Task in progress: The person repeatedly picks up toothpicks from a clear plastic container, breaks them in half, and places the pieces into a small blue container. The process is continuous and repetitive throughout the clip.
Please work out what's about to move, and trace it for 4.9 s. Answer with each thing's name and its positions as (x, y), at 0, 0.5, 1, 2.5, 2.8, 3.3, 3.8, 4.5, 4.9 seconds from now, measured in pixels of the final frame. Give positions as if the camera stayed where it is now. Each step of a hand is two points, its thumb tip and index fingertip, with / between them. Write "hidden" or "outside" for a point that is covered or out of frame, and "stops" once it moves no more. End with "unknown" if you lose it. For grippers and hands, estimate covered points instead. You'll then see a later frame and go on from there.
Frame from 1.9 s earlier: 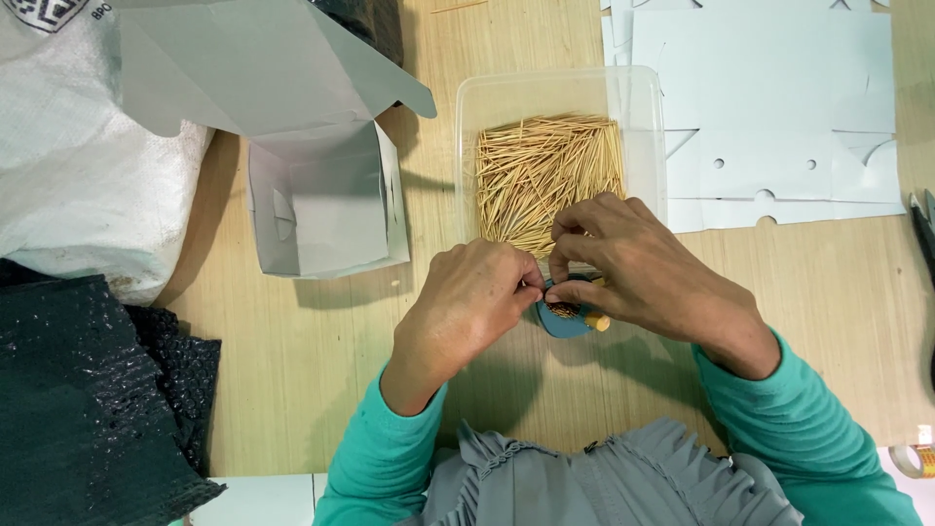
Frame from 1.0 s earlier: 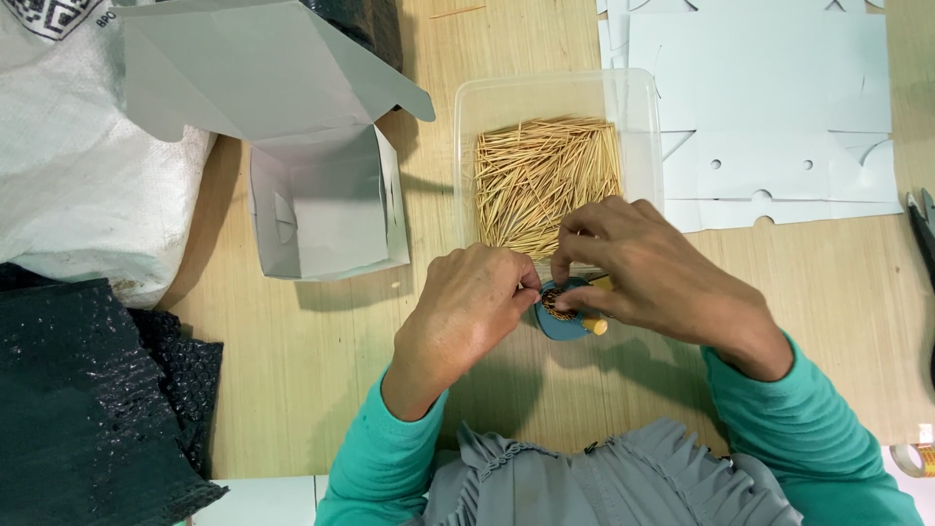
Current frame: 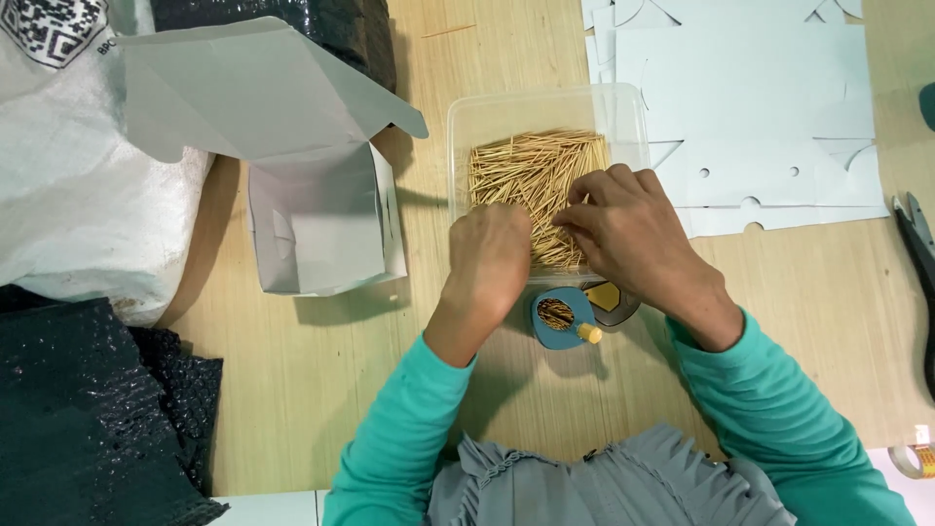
small bunch of toothpicks: hidden hidden (533, 210) (574, 213) (575, 211) (576, 210) (578, 215) stops
left hand: (507, 242)/(513, 255) (522, 223)/(526, 236) (530, 214)/(527, 223) (564, 218)/(569, 209) (566, 217)/(570, 209) (565, 217)/(569, 209) (572, 222)/(575, 214) (569, 219)/(571, 212) (580, 228)/(585, 211)
right hand: (568, 229)/(565, 222) (573, 230)/(572, 224) (575, 194)/(566, 162) (585, 195)/(582, 198) (588, 192)/(585, 195) (589, 193)/(588, 198) (587, 194)/(589, 200) (599, 189)/(603, 197) (590, 203)/(588, 205)

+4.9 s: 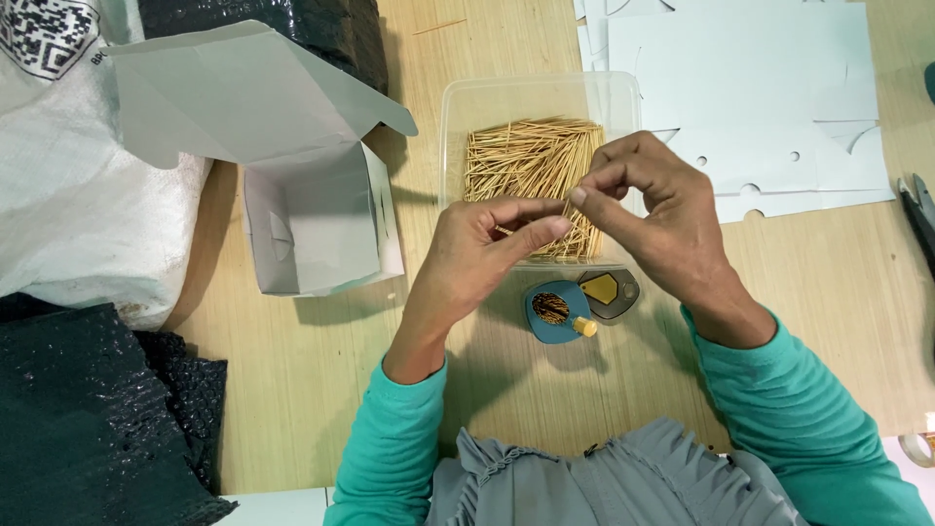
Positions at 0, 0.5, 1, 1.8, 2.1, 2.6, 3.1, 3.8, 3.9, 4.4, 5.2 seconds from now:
small bunch of toothpicks: (567, 210) (570, 218) (561, 218) (536, 209) (532, 210) (529, 206) (535, 207) (533, 205) (539, 208) (541, 210) (558, 241)
left hand: (567, 220)/(572, 203) (565, 224)/(567, 217) (558, 220)/(565, 212) (538, 205)/(547, 202) (538, 203)/(545, 199) (534, 201)/(540, 197) (540, 204)/(539, 201) (535, 202)/(533, 197) (546, 205)/(545, 202) (542, 207)/(543, 202) (564, 257)/(559, 264)
right hand: (578, 195)/(577, 197) (578, 195)/(566, 193) (583, 190)/(561, 166) (586, 233)/(583, 234) (586, 236)/(587, 235) (585, 238)/(587, 239) (588, 249)/(587, 247) (574, 202)/(572, 198) (570, 202)/(568, 194) (570, 187)/(568, 193) (563, 241)/(559, 219)

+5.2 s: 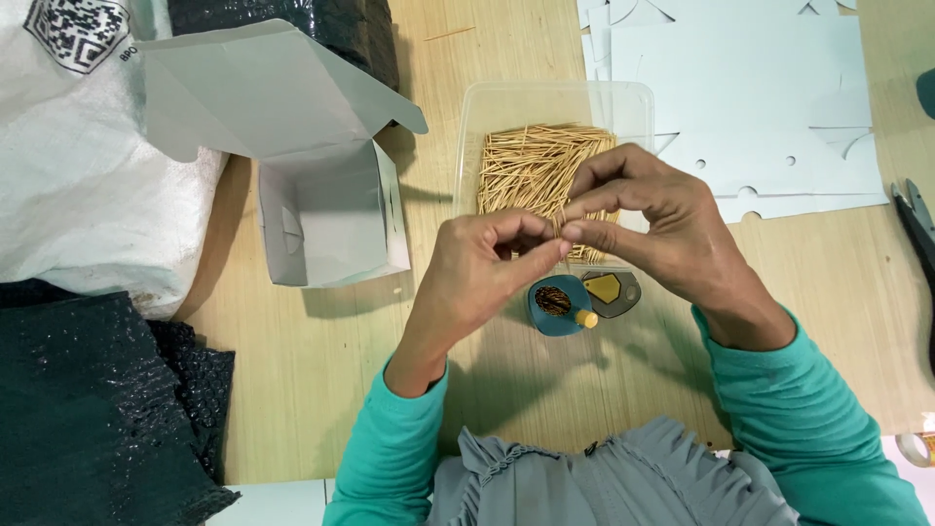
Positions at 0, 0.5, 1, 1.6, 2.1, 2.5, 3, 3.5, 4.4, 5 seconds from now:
small bunch of toothpicks: (560, 232) (550, 289) (550, 298) (558, 300) (562, 301) (551, 296) (554, 294) (554, 302) (560, 299) hidden
left hand: (565, 246)/(561, 254) (548, 299)/(545, 299) (539, 301)/(543, 293) (544, 305)/(544, 296) (552, 308)/(551, 297) (536, 296)/(545, 286) (551, 303)/(543, 295) (539, 293)/(541, 291) (534, 300)/(535, 299) (512, 211)/(516, 221)
right hand: (565, 233)/(561, 212) (561, 291)/(548, 281) (559, 295)/(550, 291) (581, 306)/(558, 283) (571, 317)/(567, 294) (562, 302)/(561, 290) (565, 301)/(565, 290) (551, 310)/(566, 304) (572, 292)/(565, 289) (564, 177)/(560, 187)

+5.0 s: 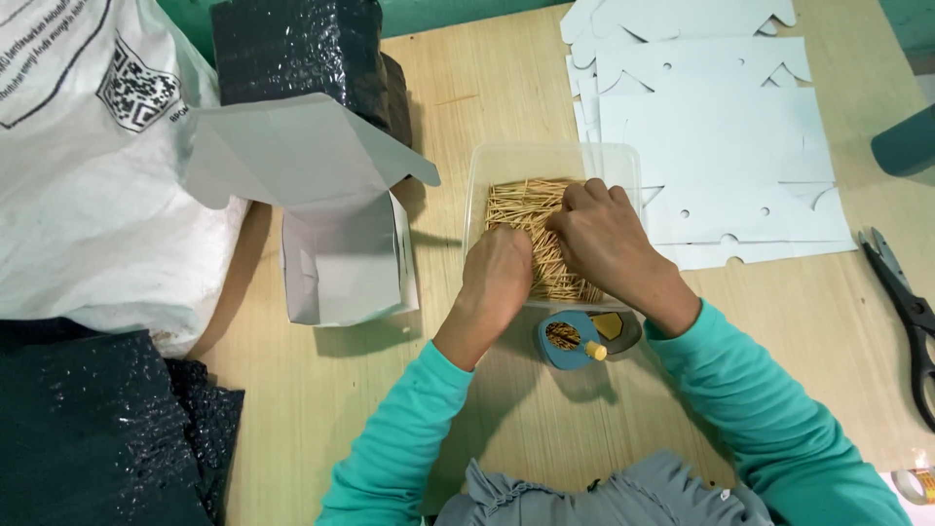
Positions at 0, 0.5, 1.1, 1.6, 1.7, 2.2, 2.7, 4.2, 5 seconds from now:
bunch of toothpicks: hidden hidden hidden hidden (539, 223) (559, 226) (550, 231) (569, 228) (536, 241)
left hand: (514, 256)/(517, 265) (512, 235)/(515, 233) (486, 241)/(497, 240) (499, 235)/(508, 230) (502, 236)/(512, 230) (501, 236)/(514, 229) (547, 243)/(548, 233) (520, 238)/(522, 244) (520, 229)/(522, 223)
right hand: (561, 226)/(558, 234) (554, 201)/(553, 211) (547, 205)/(545, 213) (549, 259)/(539, 239) (544, 253)/(541, 237) (558, 243)/(567, 242) (546, 261)/(567, 266) (559, 254)/(584, 267) (547, 254)/(575, 274)

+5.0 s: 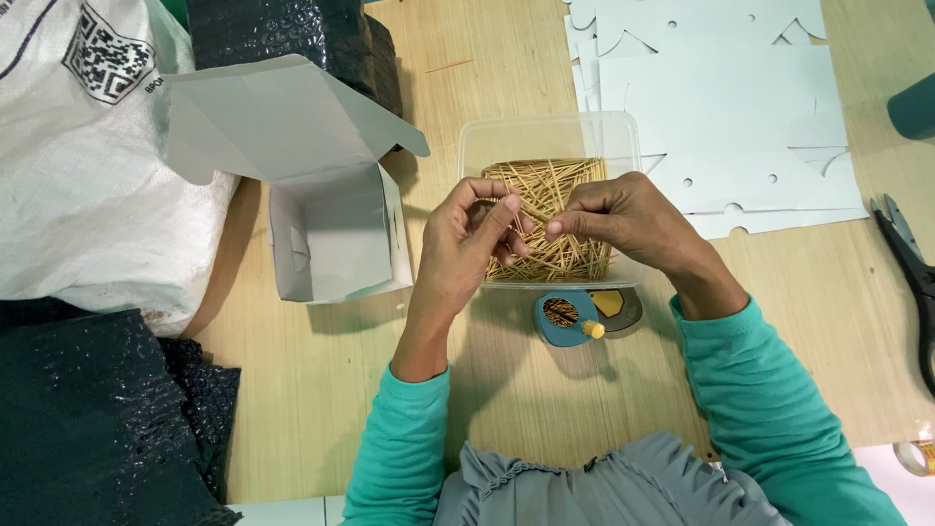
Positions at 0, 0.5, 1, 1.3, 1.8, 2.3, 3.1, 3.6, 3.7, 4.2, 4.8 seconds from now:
bunch of toothpicks: (530, 212) (539, 212) (521, 210) (547, 215) (550, 221) (527, 203) (540, 209) (542, 226) (550, 235) (564, 280) (556, 301)
left hand: (513, 198)/(516, 193) (541, 220)/(543, 207) (511, 199)/(518, 192) (548, 220)/(554, 214) (567, 227)/(574, 218) (527, 205)/(527, 189) (545, 213)/(540, 196) (560, 235)/(561, 250) (566, 248)/(561, 259) (584, 294)/(572, 304) (541, 291)/(551, 287)
right hand: (543, 225)/(572, 247) (539, 232)/(564, 245) (539, 200)/(558, 236) (556, 172)/(547, 224) (554, 190)/(519, 212) (549, 218)/(548, 200) (543, 233)/(540, 225) (579, 218)/(541, 206) (565, 233)/(545, 213) (572, 287)/(565, 274) (557, 298)/(567, 299)

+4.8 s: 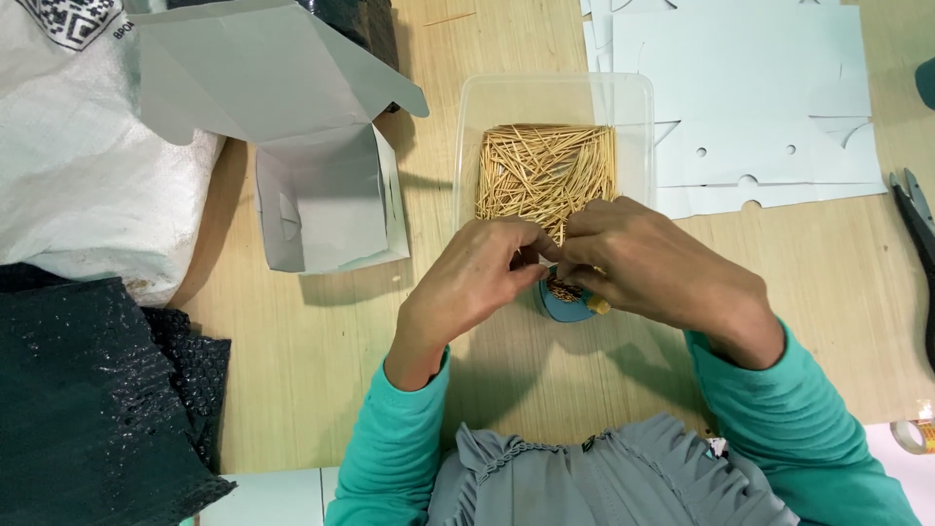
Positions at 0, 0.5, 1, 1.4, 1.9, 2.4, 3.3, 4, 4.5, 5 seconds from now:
loose bunch of toothpicks: hidden hidden hidden hidden (535, 162) (540, 166) (545, 180) (540, 184) stops
left hand: (544, 266)/(554, 263) (523, 220)/(529, 214) (514, 207)/(522, 210) (515, 213)/(531, 190) (536, 180)/(543, 138) (554, 168)/(541, 122) (547, 171)/(537, 130) (549, 183)/(540, 139) (549, 191)/(545, 148) (552, 193)/(547, 151)
right hand: (561, 274)/(570, 275) (566, 280)/(564, 272) (567, 211)/(571, 206) (575, 215)/(575, 213) (573, 203)/(570, 201) (551, 194)/(551, 189) (554, 188)/(555, 187) (547, 192)/(548, 189) (548, 181)/(552, 186) (545, 189)/(545, 162)

